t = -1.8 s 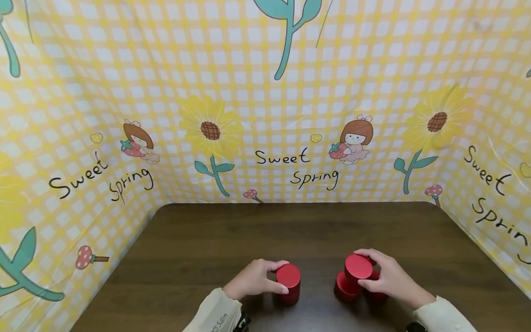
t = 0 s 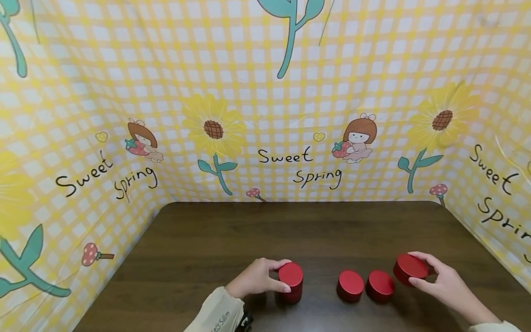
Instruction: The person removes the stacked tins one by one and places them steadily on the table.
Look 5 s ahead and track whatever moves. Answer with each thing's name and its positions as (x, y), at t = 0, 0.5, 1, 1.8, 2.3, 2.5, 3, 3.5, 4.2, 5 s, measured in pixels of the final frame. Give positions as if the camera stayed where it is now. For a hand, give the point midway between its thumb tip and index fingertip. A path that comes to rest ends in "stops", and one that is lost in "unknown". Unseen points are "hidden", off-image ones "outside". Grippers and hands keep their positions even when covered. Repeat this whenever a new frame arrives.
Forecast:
round red tin: (411, 270) (413, 274) (413, 278) (410, 281) (410, 284) stops
right hand: (395, 266) (398, 270) (398, 273) (399, 277) (399, 279) stops

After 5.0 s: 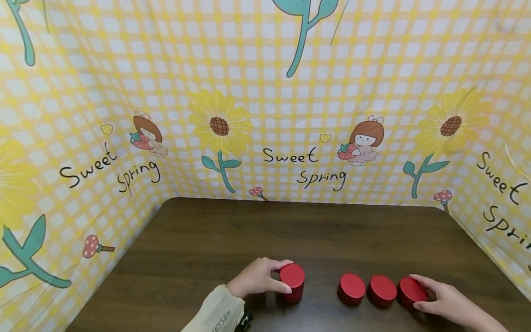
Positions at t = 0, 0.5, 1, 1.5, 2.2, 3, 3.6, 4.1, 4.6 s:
round red tin: (292, 278) (292, 278) (292, 278) (292, 278) (292, 278) (294, 277) (302, 269) (318, 259) (329, 258)
left hand: (284, 275) (285, 275) (278, 277) (281, 284) (281, 288) (282, 289) (284, 285) stops
right hand: (400, 286) (393, 275) (355, 271) (321, 277) (287, 272) (280, 272) (288, 266) (303, 255) (314, 253)

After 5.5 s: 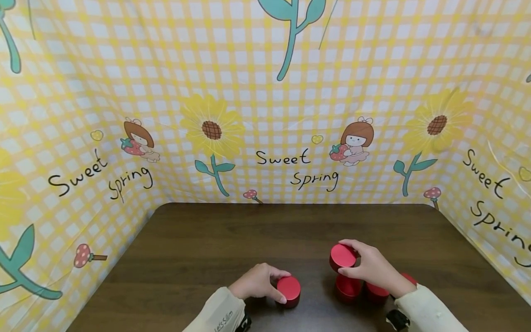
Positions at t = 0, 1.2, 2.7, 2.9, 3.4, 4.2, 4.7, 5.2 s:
round red tin: (343, 258) (372, 266) (422, 274) (428, 275) (435, 279) (440, 275) (439, 279) (436, 278)
right hand: (328, 255) (357, 261) (406, 269) (411, 271) (418, 275) (424, 270) (421, 272) (419, 272)

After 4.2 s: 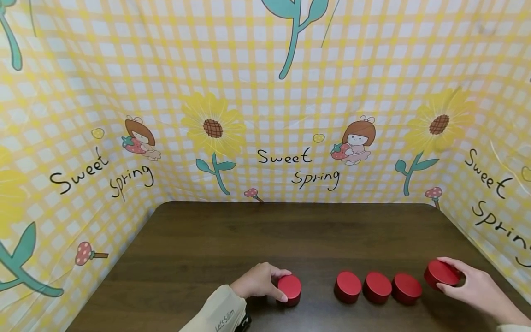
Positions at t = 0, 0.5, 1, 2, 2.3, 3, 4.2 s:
round red tin: (441, 275) (440, 278) (437, 278) (433, 281) stops
right hand: (425, 269) (422, 272) (420, 272) (416, 276) stops

